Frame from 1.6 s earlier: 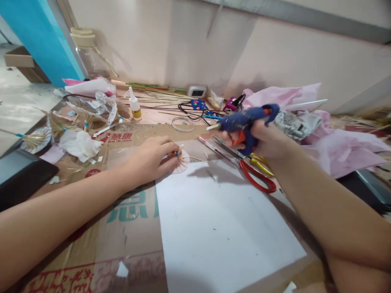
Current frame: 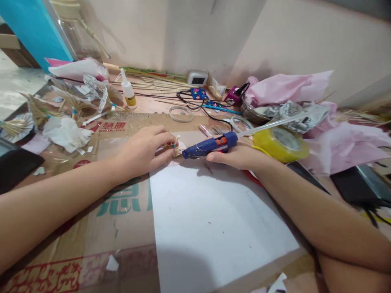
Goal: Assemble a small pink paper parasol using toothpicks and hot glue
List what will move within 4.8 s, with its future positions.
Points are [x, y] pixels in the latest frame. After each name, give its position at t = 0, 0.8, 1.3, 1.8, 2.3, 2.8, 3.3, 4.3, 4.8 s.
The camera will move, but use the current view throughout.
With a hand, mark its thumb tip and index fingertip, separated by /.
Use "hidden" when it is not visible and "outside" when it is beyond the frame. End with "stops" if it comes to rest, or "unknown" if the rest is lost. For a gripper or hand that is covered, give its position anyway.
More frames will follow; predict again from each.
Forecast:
blue hot glue gun: [211, 146] [211, 146] [211, 147] [189, 123] [164, 96] [154, 110] stops

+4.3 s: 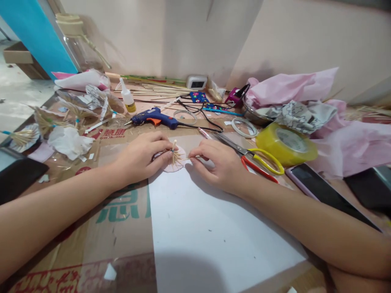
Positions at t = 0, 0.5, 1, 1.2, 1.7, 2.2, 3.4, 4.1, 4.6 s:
right hand: [193, 159]/[190, 163] [189, 160]/[186, 165] [186, 161]/[182, 163] [187, 159]/[182, 162] [186, 163]/[182, 165] [187, 163]/[183, 165] stops

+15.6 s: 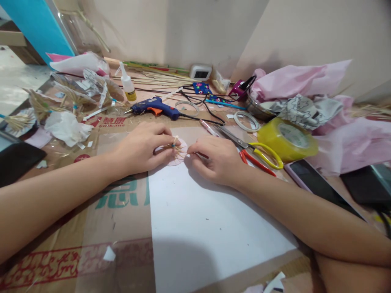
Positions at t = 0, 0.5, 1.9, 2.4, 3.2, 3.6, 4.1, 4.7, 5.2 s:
short toothpick piece: hidden hidden [183, 159] [177, 172] [186, 150] hidden hidden hidden hidden
left hand: [175, 150]/[178, 146] [174, 151]/[178, 147] [173, 151]/[179, 147] [174, 152]/[178, 148] [179, 152]/[176, 149] [162, 128]/[159, 142] [169, 128]/[159, 141] [171, 153]/[176, 145] [172, 153]/[177, 148]
right hand: [192, 155]/[187, 158] [190, 156]/[187, 160] [190, 158]/[187, 163] [197, 157]/[189, 161] [195, 153]/[187, 154] [199, 149]/[192, 153] [194, 153]/[190, 158] [192, 154]/[188, 157] [192, 156]/[190, 161]

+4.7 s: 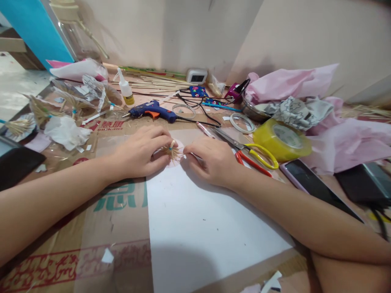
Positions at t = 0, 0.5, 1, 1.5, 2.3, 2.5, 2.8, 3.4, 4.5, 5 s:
left hand: [168, 156]/[173, 148] [169, 155]/[174, 150] [170, 156]/[174, 151] [170, 155]/[174, 151] [172, 155]/[174, 152] [171, 155]/[174, 152] [173, 155]/[175, 151] [173, 155]/[176, 151] [171, 148]/[169, 148] [171, 148]/[169, 147]

